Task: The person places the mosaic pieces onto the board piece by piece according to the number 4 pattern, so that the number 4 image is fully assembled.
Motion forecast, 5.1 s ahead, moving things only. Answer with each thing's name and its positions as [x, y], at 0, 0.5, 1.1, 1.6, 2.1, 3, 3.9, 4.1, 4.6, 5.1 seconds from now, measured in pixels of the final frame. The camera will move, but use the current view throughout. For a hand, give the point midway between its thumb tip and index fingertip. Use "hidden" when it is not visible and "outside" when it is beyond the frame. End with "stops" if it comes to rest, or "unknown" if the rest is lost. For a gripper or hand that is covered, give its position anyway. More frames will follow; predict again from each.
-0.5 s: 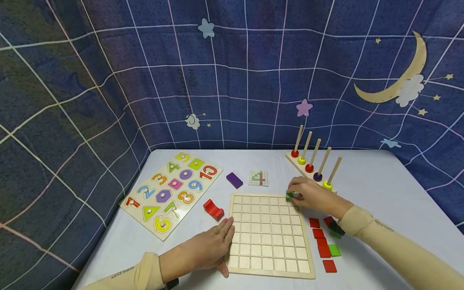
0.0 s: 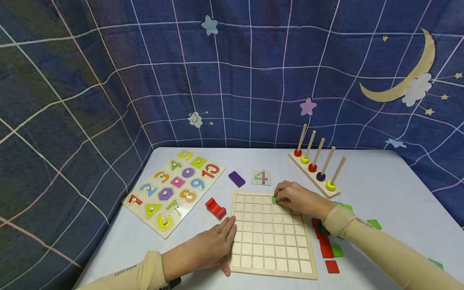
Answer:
green square tile: [337, 204] [337, 204] [337, 204] [337, 204] [340, 204] [291, 206] [266, 206] stops
right hand: [272, 202] [272, 202] [299, 201] [337, 211] [331, 209] [284, 209] [264, 209] [266, 210] [279, 211] [319, 211]

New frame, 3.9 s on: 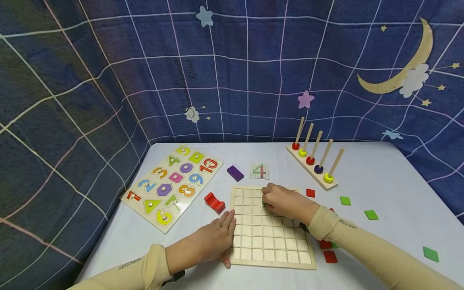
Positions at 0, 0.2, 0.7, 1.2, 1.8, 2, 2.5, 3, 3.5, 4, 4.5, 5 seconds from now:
lime green square tile: [345, 201] [345, 201] [345, 201] [345, 200] [345, 199] [345, 199] [329, 196] [286, 201] [258, 207] stops
right hand: [263, 203] [264, 204] [277, 205] [317, 204] [338, 204] [337, 204] [321, 202] [280, 205] [254, 211] [255, 213] [259, 215] [293, 209]

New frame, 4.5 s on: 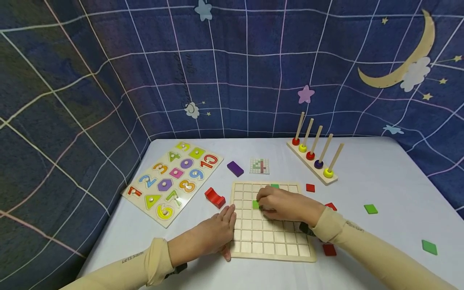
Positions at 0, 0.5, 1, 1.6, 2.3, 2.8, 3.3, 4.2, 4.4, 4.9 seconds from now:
lime green square tile: [370, 209] [370, 209] [370, 209] [371, 209] [351, 206] [309, 200] [264, 207] [247, 214] stops
right hand: [259, 210] [293, 205] [345, 209] [365, 217] [343, 209] [303, 203] [258, 209] [247, 219] [250, 219] [277, 212]

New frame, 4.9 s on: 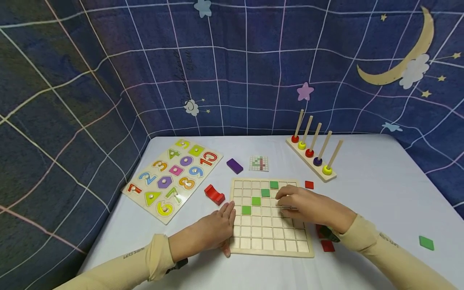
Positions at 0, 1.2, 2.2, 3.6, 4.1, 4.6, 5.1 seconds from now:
green square tile: hidden [334, 219] [327, 216] [246, 221] stops
right hand: [276, 209] [331, 226] [318, 218] [242, 222] [244, 223] [251, 224] [286, 220]

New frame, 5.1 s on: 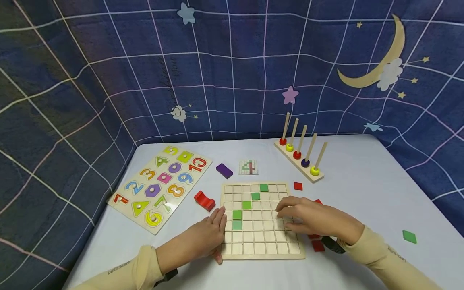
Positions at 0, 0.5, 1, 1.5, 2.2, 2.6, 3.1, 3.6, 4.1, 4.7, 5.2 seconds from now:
lime green square tile: [322, 232] [322, 232] [324, 232] [306, 225] [259, 223] [246, 224] stops
right hand: [278, 222] [315, 236] [316, 238] [300, 229] [254, 225] [243, 226] [245, 227] [254, 226] [292, 213] [367, 223] unknown

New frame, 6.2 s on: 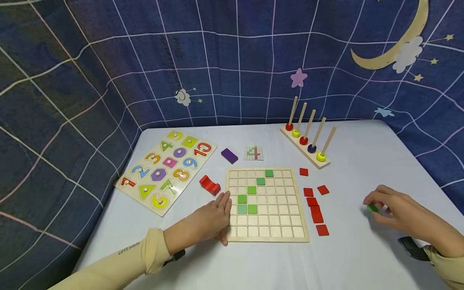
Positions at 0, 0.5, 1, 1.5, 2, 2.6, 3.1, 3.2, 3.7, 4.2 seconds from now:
green square tile: [373, 208] [328, 206] [286, 208] [264, 210] stops
red square tile: [304, 172] [304, 172] [304, 172] [304, 172] [304, 172] [304, 173] [304, 173] [304, 173] [304, 172] [288, 173]
right hand: [362, 211] [320, 211] [282, 212] [262, 214] [259, 214] [279, 193] [298, 177] [299, 177] [298, 176] [283, 176]

